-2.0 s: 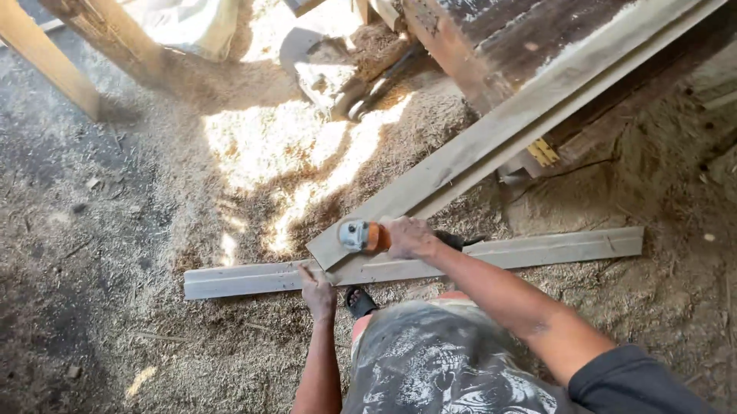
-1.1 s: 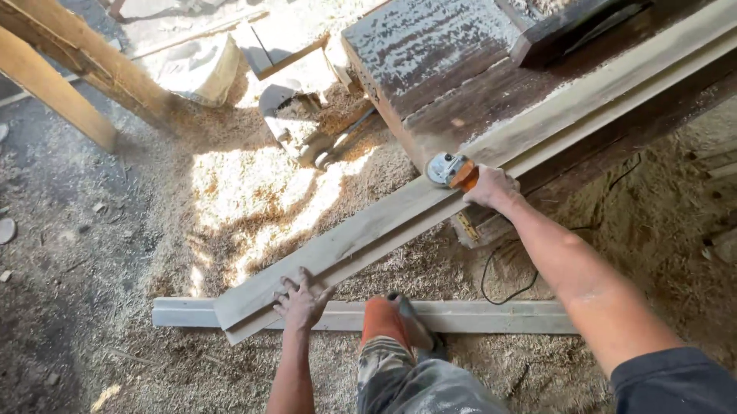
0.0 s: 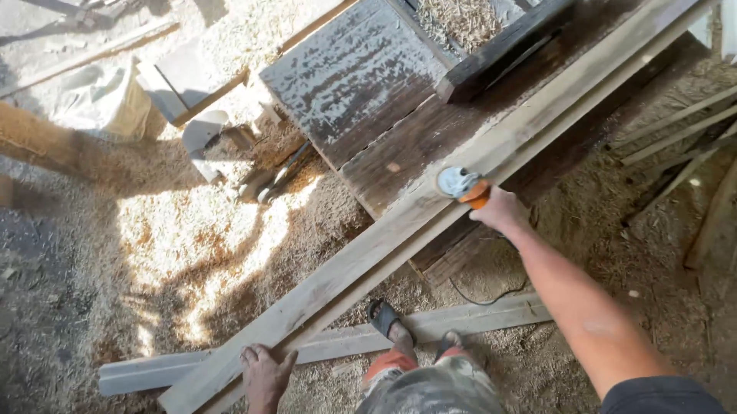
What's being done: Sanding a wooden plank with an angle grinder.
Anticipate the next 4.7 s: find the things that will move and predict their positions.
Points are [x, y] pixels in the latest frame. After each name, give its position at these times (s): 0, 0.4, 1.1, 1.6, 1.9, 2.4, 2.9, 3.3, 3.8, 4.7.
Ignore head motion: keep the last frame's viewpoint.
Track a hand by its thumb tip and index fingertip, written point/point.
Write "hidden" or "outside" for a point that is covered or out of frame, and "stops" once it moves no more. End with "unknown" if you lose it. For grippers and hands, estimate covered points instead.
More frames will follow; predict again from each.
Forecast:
orange and black angle grinder: [474, 193] [377, 253] [393, 236] [504, 192] [465, 215] [416, 245] [350, 289] [432, 223] [532, 150] [550, 127]
long pale wooden plank with stepped edge: [478, 173] [455, 193] [456, 185] [463, 182] [464, 182] [463, 184] [466, 181] [475, 163] [483, 156] [481, 152]
left hand: [295, 352]/[252, 340] [284, 342]/[248, 328] [283, 349]/[254, 328] [272, 353]/[251, 328] [273, 351]/[251, 326] [270, 352]/[250, 327] [287, 326]/[254, 323] [342, 264]/[293, 287] [404, 215]/[354, 243] [419, 213]/[369, 233]
right hand: [473, 216]/[487, 198] [385, 270]/[387, 247] [395, 258]/[403, 233] [486, 210]/[506, 198] [458, 236]/[475, 213] [419, 267]/[427, 243] [369, 302]/[363, 281] [444, 242]/[439, 214] [543, 169]/[540, 147] [553, 149]/[561, 132]

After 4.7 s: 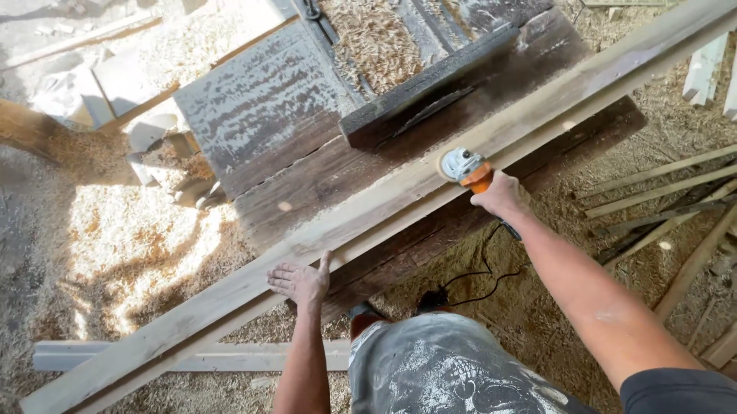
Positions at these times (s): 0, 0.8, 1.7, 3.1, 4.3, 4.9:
orange and black angle grinder: [478, 177] [355, 241] [420, 185] [498, 127] [569, 135] [515, 147]
long pale wooden plank with stepped edge: [409, 193] [401, 205] [402, 191] [430, 170] [422, 181] [425, 181]
left hand: [328, 252]/[276, 266] [234, 299]/[200, 310] [329, 227]/[281, 246] [355, 214]/[297, 234] [353, 223]/[291, 238] [354, 220]/[292, 238]
right hand: [476, 203]/[492, 184] [362, 261]/[366, 236] [427, 208]/[430, 180] [499, 149]/[511, 130] [565, 157]/[580, 140] [512, 166]/[528, 147]

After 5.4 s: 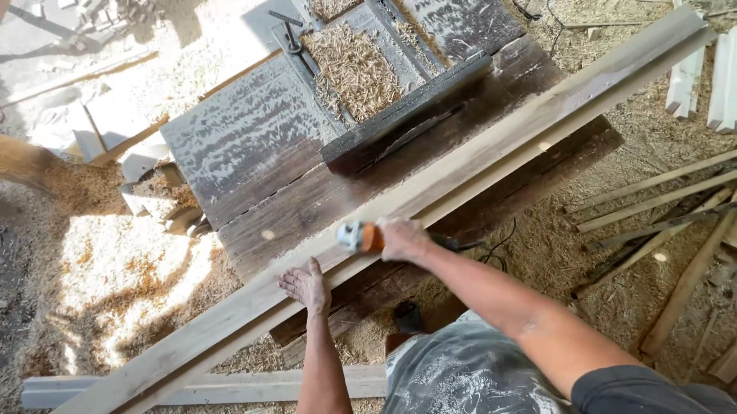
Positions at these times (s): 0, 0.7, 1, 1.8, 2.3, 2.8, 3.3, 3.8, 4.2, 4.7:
orange and black angle grinder: [372, 238] [530, 140] [575, 108] [662, 73] [649, 77] [563, 135] [526, 134] [622, 101] [668, 65] [697, 63]
long pale wooden plank with stepped edge: [409, 207] [415, 182] [423, 180] [423, 183] [428, 179] [422, 189] [430, 185] [417, 199] [425, 186] [426, 183]
left hand: [313, 255]/[284, 267] [381, 196]/[323, 220] [437, 167]/[381, 191] [455, 165]/[400, 190] [460, 162]/[403, 187] [464, 162]/[412, 186] [453, 161]/[415, 187] [460, 169]/[405, 197] [466, 158]/[408, 187] [465, 161]/[409, 190]
right hand: [393, 248]/[391, 226] [537, 166]/[543, 142] [585, 127]/[587, 107] [662, 97]/[675, 87] [647, 100]/[656, 86] [572, 150]/[570, 131] [539, 154]/[537, 130] [627, 119]/[630, 100] [664, 87]/[671, 72] [694, 84]/[706, 75]

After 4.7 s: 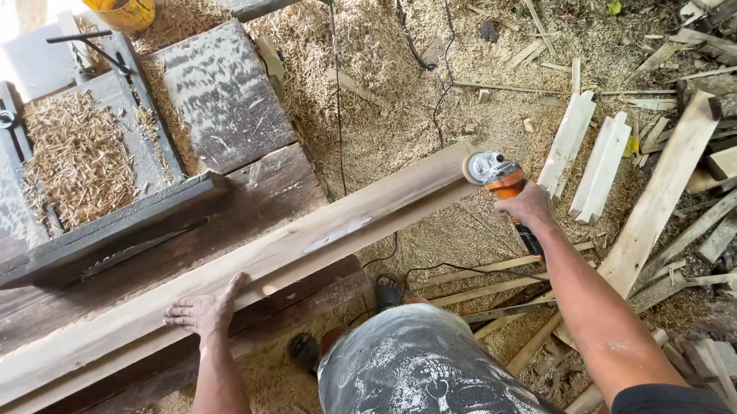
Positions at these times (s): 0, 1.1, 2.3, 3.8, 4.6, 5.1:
orange and black angle grinder: [507, 185] [424, 217] [356, 251] [435, 180] [246, 282] [343, 213]
long pale wooden plank with stepped edge: [184, 301] [159, 327] [145, 345] [158, 350] [148, 345] [162, 319]
left hand: [241, 273]/[173, 302] [240, 281]/[176, 314] [234, 286]/[188, 315] [217, 316]/[176, 332] [235, 309]/[192, 316] [253, 266]/[217, 261]
right hand: [497, 210]/[516, 198] [419, 243]/[432, 216] [362, 278]/[366, 247] [435, 207]/[445, 180] [267, 297]/[255, 267] [349, 236]/[349, 203]

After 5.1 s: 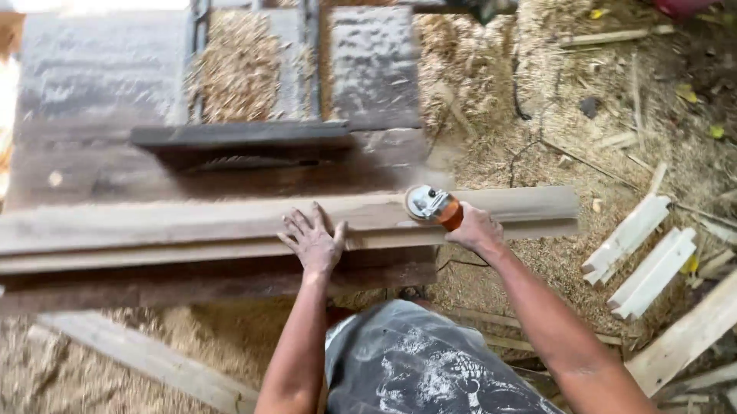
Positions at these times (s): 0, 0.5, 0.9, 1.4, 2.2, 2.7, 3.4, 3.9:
orange and black angle grinder: [447, 213] [548, 215] [583, 219] [562, 217] [334, 215] [538, 305] outside [636, 365]
long pale wooden plank with stepped edge: [259, 230] [302, 207] [325, 201] [298, 197] [270, 193] [317, 214] [398, 186] [409, 193]
left hand: [342, 222]/[311, 201] [424, 224]/[404, 191] [423, 223]/[406, 189] [403, 220]/[374, 185] [261, 296]/[206, 294] [381, 266]/[373, 213] [463, 209]/[488, 178] [489, 234]/[491, 225]
right hand: [445, 237]/[455, 207] [537, 238]/[554, 223] [569, 237]/[584, 228] [546, 237]/[565, 230] [353, 242]/[355, 211] [515, 307]/[528, 303] outside [622, 353]/[634, 354]

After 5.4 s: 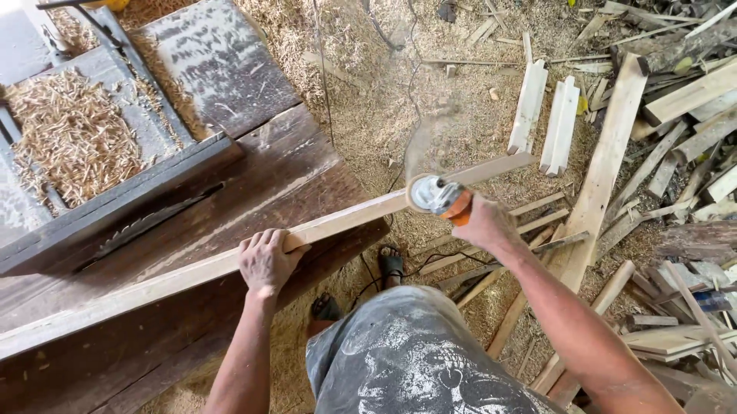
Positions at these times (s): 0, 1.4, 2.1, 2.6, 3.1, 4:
orange and black angle grinder: [456, 205] [507, 186] [563, 169] [603, 187] [590, 207] [464, 160]
long pale wooden plank with stepped edge: [201, 273] [218, 247] [236, 236] [207, 244] [196, 273] [178, 323]
left hand: [308, 247]/[284, 236] [290, 237]/[272, 225] [295, 230]/[276, 217] [208, 262]/[177, 243] unknown
right hand: [458, 228]/[471, 206] [502, 211]/[515, 196] [551, 191]/[568, 176] [581, 200]/[597, 193] [570, 217]/[584, 211] [457, 178]/[470, 159]

